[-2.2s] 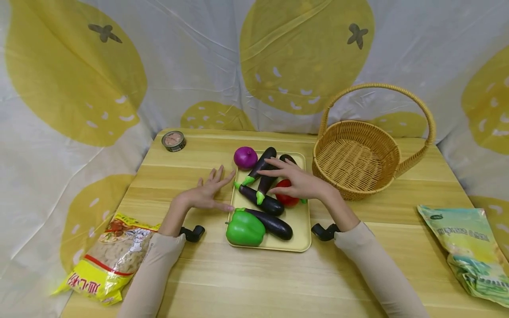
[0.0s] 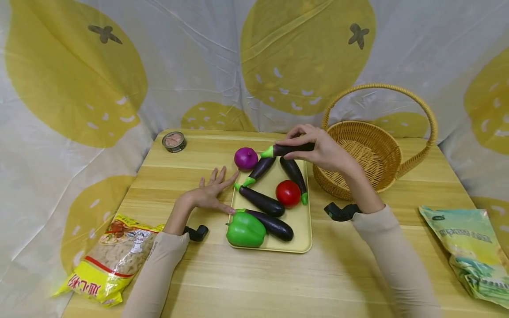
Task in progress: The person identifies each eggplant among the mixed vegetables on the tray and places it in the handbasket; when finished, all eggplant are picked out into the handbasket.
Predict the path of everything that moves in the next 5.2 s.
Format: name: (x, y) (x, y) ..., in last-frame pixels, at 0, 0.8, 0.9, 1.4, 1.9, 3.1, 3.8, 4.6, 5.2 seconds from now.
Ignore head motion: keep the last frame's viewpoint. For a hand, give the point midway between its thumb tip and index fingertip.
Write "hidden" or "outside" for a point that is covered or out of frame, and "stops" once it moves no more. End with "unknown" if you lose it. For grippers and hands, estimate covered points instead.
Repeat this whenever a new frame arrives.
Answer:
dark purple eggplant: (291, 148) (358, 147) (358, 147) (357, 148) (359, 149) (357, 149) (354, 156) stops
right hand: (278, 151) (340, 143) (341, 143) (340, 142) (344, 141) (342, 140) (333, 135) (286, 151) (279, 159)

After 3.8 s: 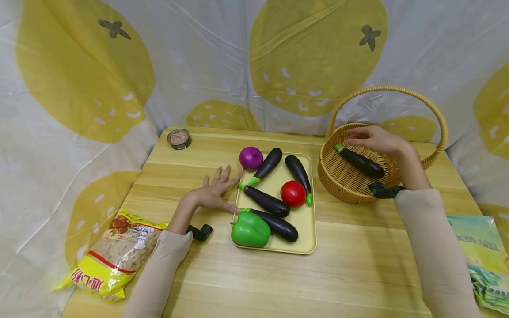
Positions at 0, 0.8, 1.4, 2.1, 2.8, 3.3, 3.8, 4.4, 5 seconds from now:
dark purple eggplant: (300, 176) (300, 176) (300, 176) (300, 176) (300, 176) (302, 165) (332, 144) (359, 155) (364, 156)
right hand: (340, 137) (292, 152) (285, 159) (286, 161) (285, 161) (287, 149) (315, 128) (340, 142) (344, 143)

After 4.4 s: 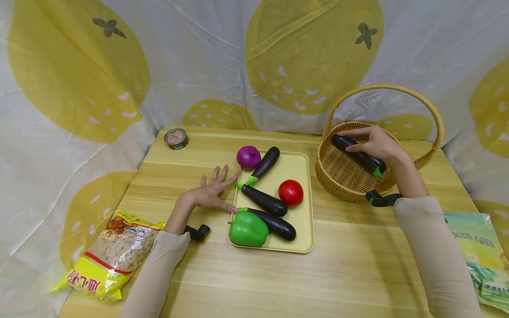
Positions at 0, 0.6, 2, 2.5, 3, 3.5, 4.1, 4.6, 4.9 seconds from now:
right hand: (337, 141) (341, 142) (337, 149) (339, 145) (337, 145) (337, 143) (316, 144) (273, 145) (267, 151)

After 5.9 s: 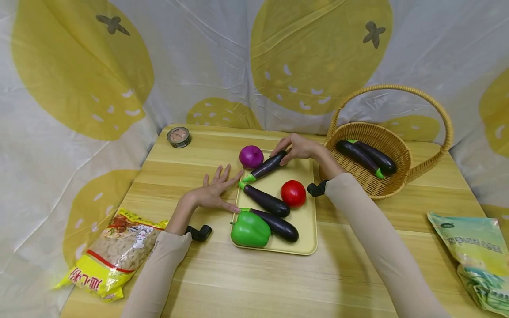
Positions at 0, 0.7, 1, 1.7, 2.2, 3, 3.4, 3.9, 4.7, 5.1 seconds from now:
dark purple eggplant: (267, 166) (274, 169) (279, 167) (328, 147) (352, 151) (363, 156) (359, 163) (358, 165) (356, 169) (356, 169)
right hand: (271, 161) (279, 163) (285, 161) (335, 143) (359, 146) (371, 151) (362, 162) (361, 164) stops

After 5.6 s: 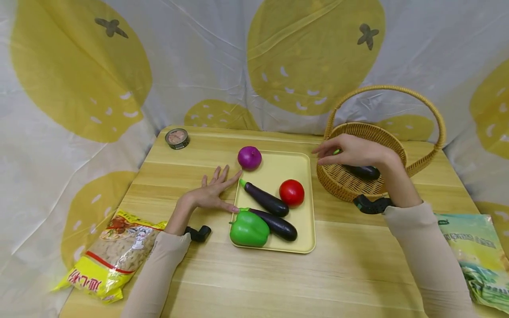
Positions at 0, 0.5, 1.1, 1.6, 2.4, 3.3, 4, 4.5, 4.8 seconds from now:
dark purple eggplant: (266, 200) (266, 200) (261, 198) (260, 198) (270, 179) (351, 148) (351, 165) (350, 169) (349, 170)
right hand: (310, 159) (255, 184) (248, 196) (247, 197) (256, 172) (339, 142) (338, 158) (336, 164) (335, 166)

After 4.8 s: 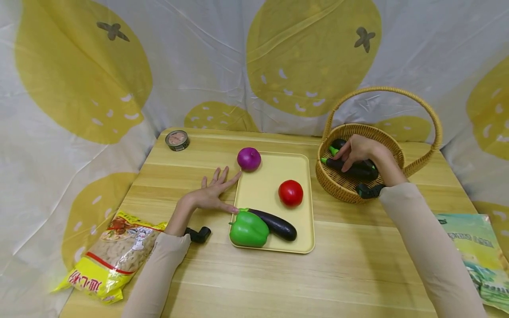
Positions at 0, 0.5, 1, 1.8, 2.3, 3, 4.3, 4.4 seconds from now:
dark purple eggplant: (274, 223) (274, 223) (274, 223) (273, 223) (272, 220) (317, 162) (354, 161) (354, 161)
right hand: (334, 166) (332, 159) (304, 172) (269, 225) (270, 222) (320, 166) (352, 158) (350, 159)

